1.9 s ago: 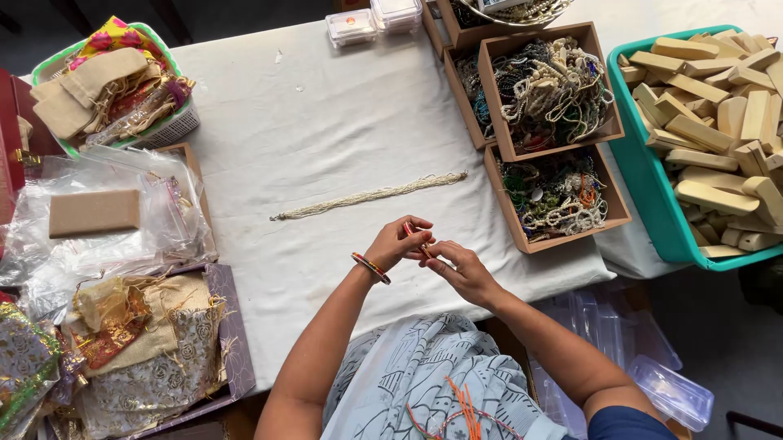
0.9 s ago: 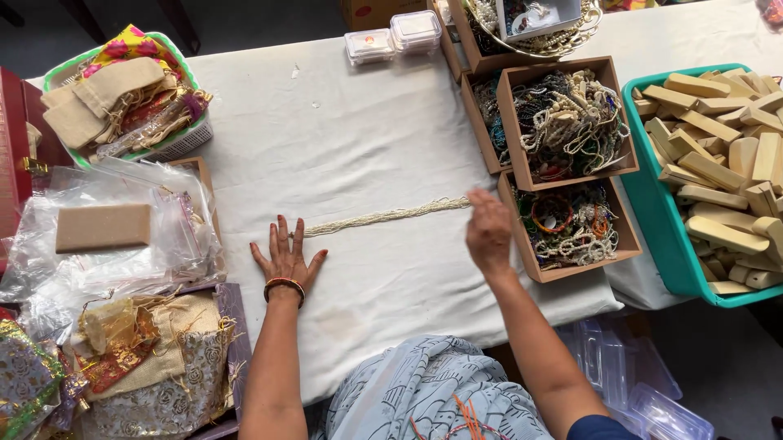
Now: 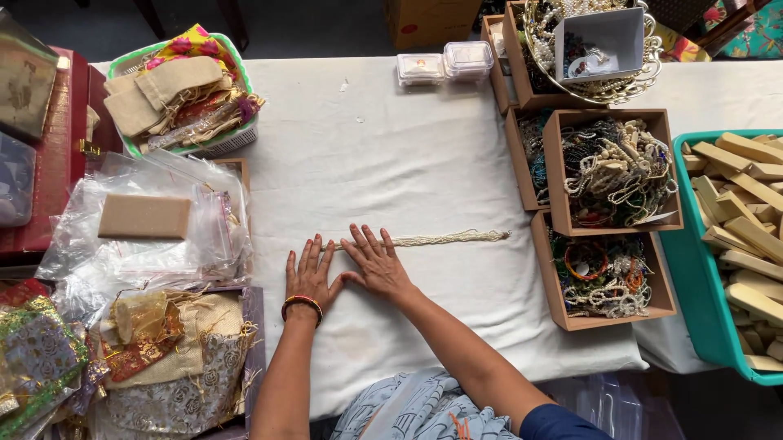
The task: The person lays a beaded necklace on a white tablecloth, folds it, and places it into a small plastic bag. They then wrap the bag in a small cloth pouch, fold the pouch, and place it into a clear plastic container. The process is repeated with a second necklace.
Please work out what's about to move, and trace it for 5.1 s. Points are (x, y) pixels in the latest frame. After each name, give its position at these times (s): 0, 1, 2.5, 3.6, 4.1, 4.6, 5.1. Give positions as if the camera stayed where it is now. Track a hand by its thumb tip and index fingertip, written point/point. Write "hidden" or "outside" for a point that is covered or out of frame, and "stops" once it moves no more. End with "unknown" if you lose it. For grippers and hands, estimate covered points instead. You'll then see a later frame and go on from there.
white multi-strand beaded necklace: (416, 241) (418, 243) (422, 234) (413, 262) (403, 259) (400, 227) (409, 247)
left hand: (348, 272)/(329, 237) (365, 258)/(342, 224) (348, 246)/(342, 245) (403, 246)/(402, 239) (403, 232)/(405, 235) (404, 233)/(407, 217) (414, 251)/(399, 253)
right hand: (345, 271)/(349, 233) (372, 265)/(375, 233) (441, 242)/(459, 205) (412, 278)/(420, 278) (413, 261)/(400, 273) (424, 243)/(409, 240) (425, 254)/(415, 238)

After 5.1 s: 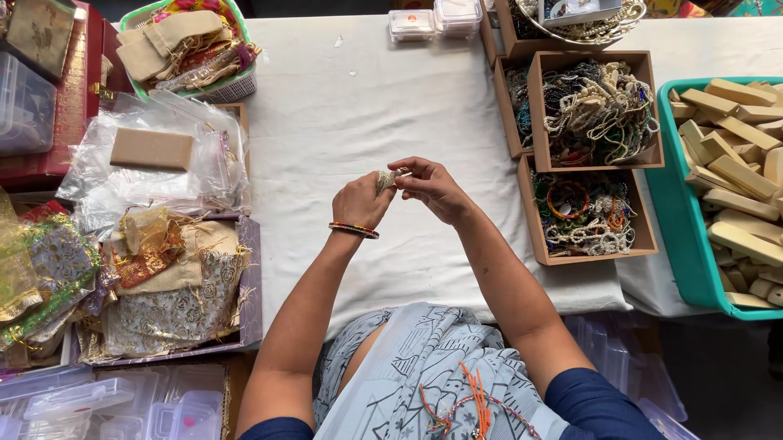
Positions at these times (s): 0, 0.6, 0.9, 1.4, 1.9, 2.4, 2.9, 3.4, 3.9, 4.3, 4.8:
white multi-strand beaded necklace: (387, 180) (383, 196) (385, 205) (389, 209) (395, 216) (384, 197) (406, 214) (408, 215) (400, 206) (402, 205) (409, 217)
small clear plastic bag: hidden hidden hidden hidden hidden hidden hidden (220, 122) (386, 205) (387, 213) (396, 226)
left hand: (394, 186)/(380, 190) (397, 204)/(391, 208) (389, 211)/(388, 200) (397, 213)/(392, 206) (391, 215)/(392, 210) (364, 186)/(372, 192) (246, 157)/(224, 145) (257, 138)/(236, 117) (387, 197)/(376, 194) (377, 200)/(376, 191) (402, 255)/(411, 182)
right hand: (398, 179)/(391, 168) (390, 193)/(383, 185) (391, 207)/(386, 199) (391, 208)/(388, 203) (397, 196)/(392, 190) (380, 192)/(378, 179) (403, 198)/(400, 203) (406, 203)/(403, 207) (396, 187)/(392, 187) (396, 195)/(393, 188) (396, 197)/(391, 198)

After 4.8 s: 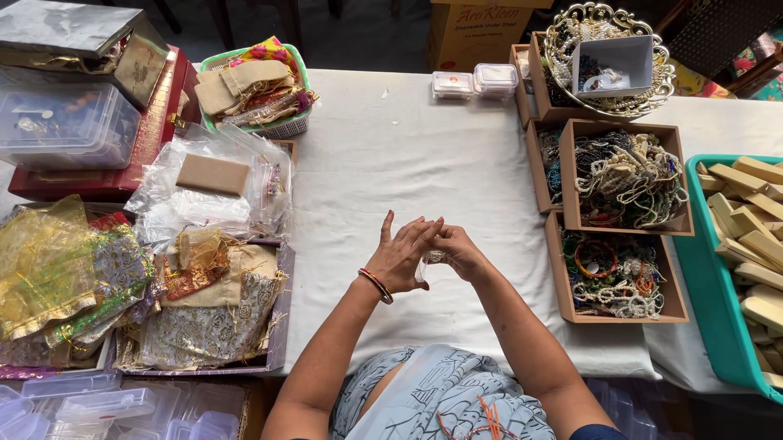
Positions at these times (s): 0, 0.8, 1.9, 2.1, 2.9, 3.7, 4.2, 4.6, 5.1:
white multi-strand beaded necklace: (434, 255) (418, 248) (417, 244) (415, 227) (416, 223) (417, 225) (410, 235) (401, 234) (403, 239)
small clear plastic bag: (423, 263) (416, 247) (416, 239) (413, 223) (415, 228) (418, 227) (412, 237) (405, 234) (409, 241)
left hand: (426, 292)/(441, 222) (439, 253)/(394, 198) (407, 236)/(408, 232) (405, 215)/(405, 216) (414, 287)/(408, 252) (403, 256)/(403, 238) (401, 252)/(400, 239) (327, 231)/(317, 219) (218, 263)/(202, 278)
right hand: (425, 236)/(419, 235) (412, 243)/(421, 235) (430, 243)/(427, 232) (424, 225)/(432, 220) (417, 277)/(417, 240) (429, 247)/(422, 240) (417, 258)/(411, 237) (410, 232)/(412, 203) (416, 242)/(422, 233)

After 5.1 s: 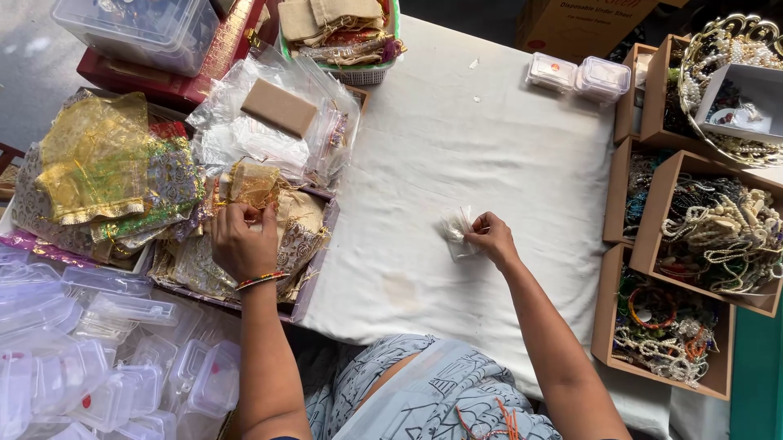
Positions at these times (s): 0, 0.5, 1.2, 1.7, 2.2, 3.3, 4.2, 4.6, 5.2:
white multi-strand beaded necklace: (454, 229) (455, 223) (459, 223) (464, 227) (462, 230) (481, 242) (489, 246) (472, 233) hidden
small clear plastic bag: (459, 232) (458, 228) (461, 231) (467, 234) (464, 235) (481, 246) (489, 251) (471, 235) (463, 255)
beige cloth drawstring pouch: (260, 234) (260, 234) (260, 234) hidden hidden (435, 189) (441, 190) (444, 194) (450, 199)
red and gold organza pouch: (239, 202) (239, 202) (239, 202) (239, 202) (239, 202) (422, 157) (263, 126) stops
large yellow-gold organza pouch: (98, 156) (98, 156) (277, 117) (288, 121) (178, 116) stops
left hand: (270, 207)/(252, 218) (195, 192)/(161, 182) (357, 153)/(361, 154) (255, 107)/(232, 86) (298, 234)/(278, 215) (441, 219)/(440, 202) (434, 226)/(436, 211) (441, 223)/(444, 221) (455, 241)/(473, 223)
right hand: (466, 236)/(474, 228) (466, 233)/(462, 228) (453, 230)/(483, 216) (462, 233)/(482, 232) (457, 233)/(477, 231) (484, 237)/(494, 235) (493, 246)/(503, 245) (475, 231)/(477, 226) (471, 228)/(472, 225)

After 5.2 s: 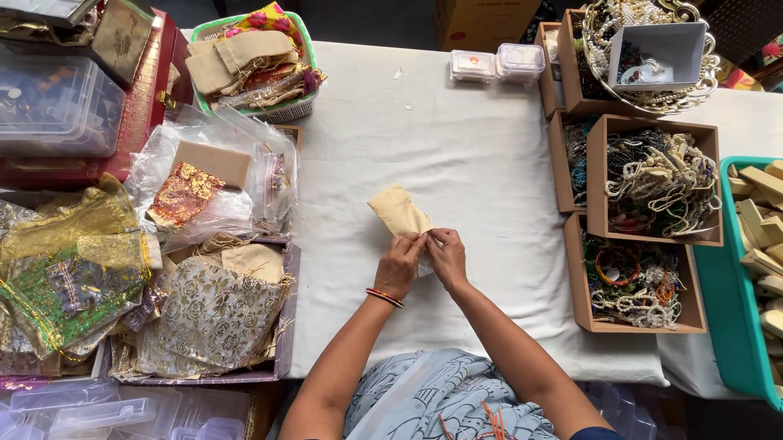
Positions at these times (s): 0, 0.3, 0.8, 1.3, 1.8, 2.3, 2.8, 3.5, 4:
small clear plastic bag: (426, 264) (429, 266) (433, 255) (443, 248) hidden hidden hidden hidden hidden
beige cloth drawstring pouch: (399, 214) (404, 218) (408, 216) (411, 222) (414, 226) (410, 227) (409, 235) (406, 231) (414, 244)
left hand: (414, 254)/(425, 232) (415, 260)/(431, 240) (413, 251)/(415, 239) (424, 250)/(428, 243) (417, 262)/(414, 251) (406, 263)/(401, 248) (382, 260)/(381, 258) (412, 274)/(406, 257) (405, 220)/(411, 208)
right hand: (426, 236)/(427, 232) (429, 242)/(429, 237) (424, 253)/(446, 238) (429, 249)/(450, 233) (437, 248)/(442, 223) (419, 254)/(424, 225) (440, 251)/(442, 248) (423, 263)/(413, 250) (428, 226)/(424, 219)

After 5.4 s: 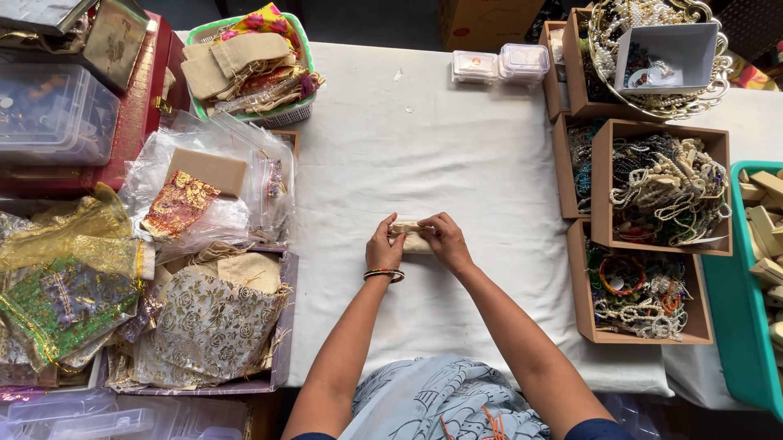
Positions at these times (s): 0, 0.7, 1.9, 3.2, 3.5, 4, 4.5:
beige cloth drawstring pouch: (412, 237) (415, 255) (423, 249) (428, 250) (421, 261) (430, 253) (446, 246)
left hand: (404, 235)/(395, 214) (417, 259)/(414, 250) (427, 258)/(419, 232) (426, 267)/(420, 256) (426, 264)/(418, 256) (417, 276)/(400, 264) (108, 393)/(46, 418)
right hand: (422, 232)/(420, 224) (428, 248)/(432, 241) (432, 258)/(430, 241) (413, 272)/(408, 250) (425, 265)/(428, 235) (433, 252)/(434, 245) (451, 247)/(449, 243)

